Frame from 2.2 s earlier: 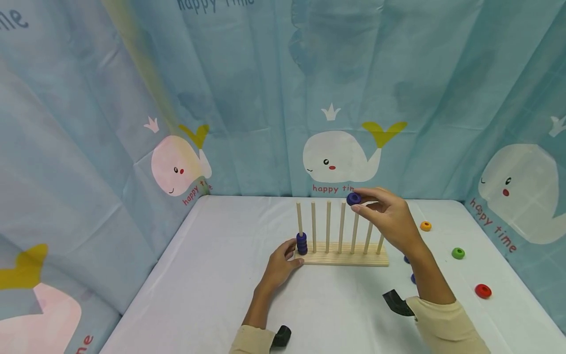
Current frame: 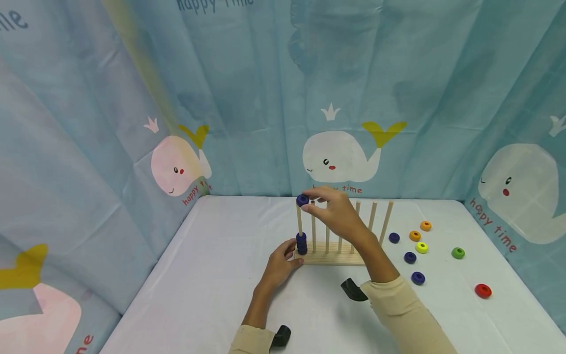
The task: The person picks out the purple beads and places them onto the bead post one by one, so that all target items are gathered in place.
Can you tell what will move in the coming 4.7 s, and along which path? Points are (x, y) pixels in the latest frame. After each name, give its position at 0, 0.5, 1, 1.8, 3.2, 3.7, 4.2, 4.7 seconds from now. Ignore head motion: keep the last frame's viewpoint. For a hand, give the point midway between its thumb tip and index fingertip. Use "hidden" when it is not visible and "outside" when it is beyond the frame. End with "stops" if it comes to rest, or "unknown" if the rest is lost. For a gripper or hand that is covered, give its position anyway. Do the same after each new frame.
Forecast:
purple bead: (302, 200) (299, 200) (301, 232) stops
right hand: (297, 202) (293, 202) (295, 203) (322, 199) (389, 229) (402, 242) (410, 259) (415, 271)

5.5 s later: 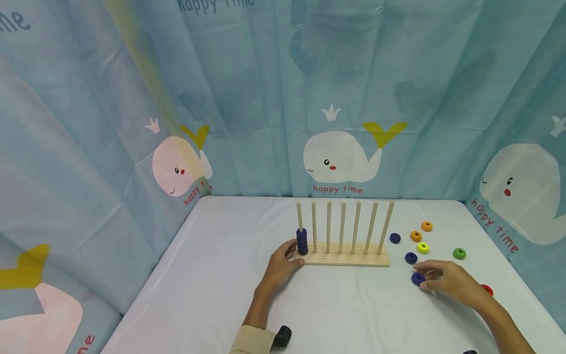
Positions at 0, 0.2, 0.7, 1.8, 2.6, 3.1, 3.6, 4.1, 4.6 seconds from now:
purple bead: (418, 279) (417, 278) (416, 266) (409, 237) (393, 220) (376, 209) (358, 205) (343, 202) (328, 201)
right hand: (413, 280) (413, 280) (411, 267) (406, 238) (390, 222) (372, 212) (354, 208) (339, 205) (323, 202)

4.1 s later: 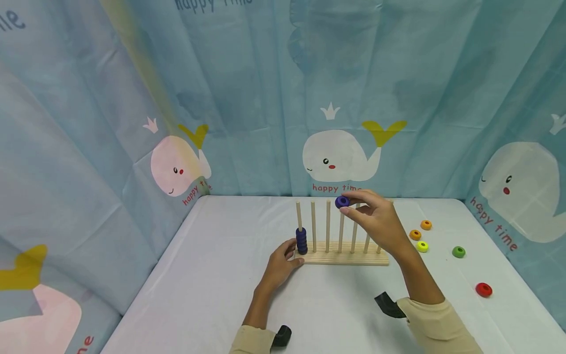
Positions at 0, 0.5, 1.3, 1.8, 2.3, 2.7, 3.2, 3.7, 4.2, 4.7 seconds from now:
purple bead: (342, 202) (327, 200) (307, 200) (302, 201) (300, 199) (298, 211) (300, 227) stops
right hand: (338, 204) (322, 201) (301, 202) (296, 203) (293, 201) (293, 202) (303, 201) (325, 198) (355, 196) (377, 201)

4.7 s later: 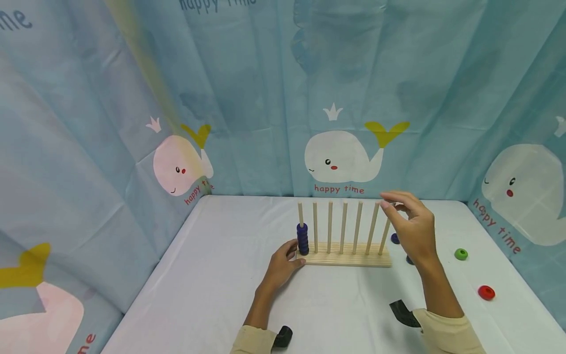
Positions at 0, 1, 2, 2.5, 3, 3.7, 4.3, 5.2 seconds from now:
purple bead: (394, 239) (394, 239) (394, 239) (394, 239) (396, 238) (395, 242) (399, 232) (405, 216)
right hand: (380, 201) (404, 207) (398, 220) (392, 228) (388, 235) (390, 243) (393, 231) (402, 213)

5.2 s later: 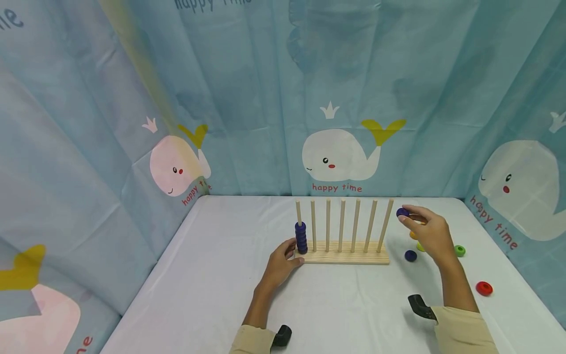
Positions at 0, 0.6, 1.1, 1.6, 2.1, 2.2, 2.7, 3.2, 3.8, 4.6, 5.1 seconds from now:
purple bead: (402, 213) (409, 200) (404, 188) (383, 184) (362, 187) (358, 187) (339, 190) (324, 193) (312, 195) (300, 199) (298, 198)
right hand: (400, 211) (406, 198) (401, 188) (381, 186) (359, 189) (355, 189) (334, 193) (318, 195) (307, 196) (295, 201) (292, 200)

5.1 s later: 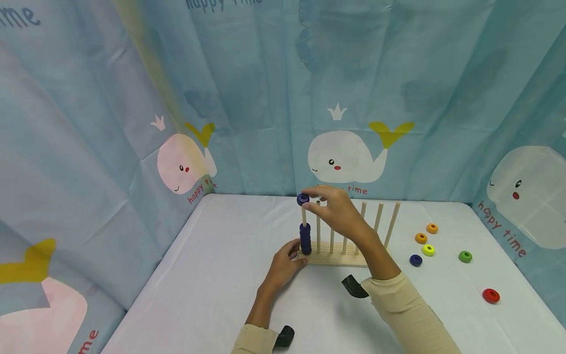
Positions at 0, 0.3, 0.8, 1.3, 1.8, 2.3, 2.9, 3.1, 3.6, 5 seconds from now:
purple bead: (303, 199) (303, 199) (304, 223) stops
right hand: (298, 201) (297, 201) (303, 200) (321, 198) (346, 201) (370, 210) (394, 225) (398, 229) (407, 240) (413, 260)

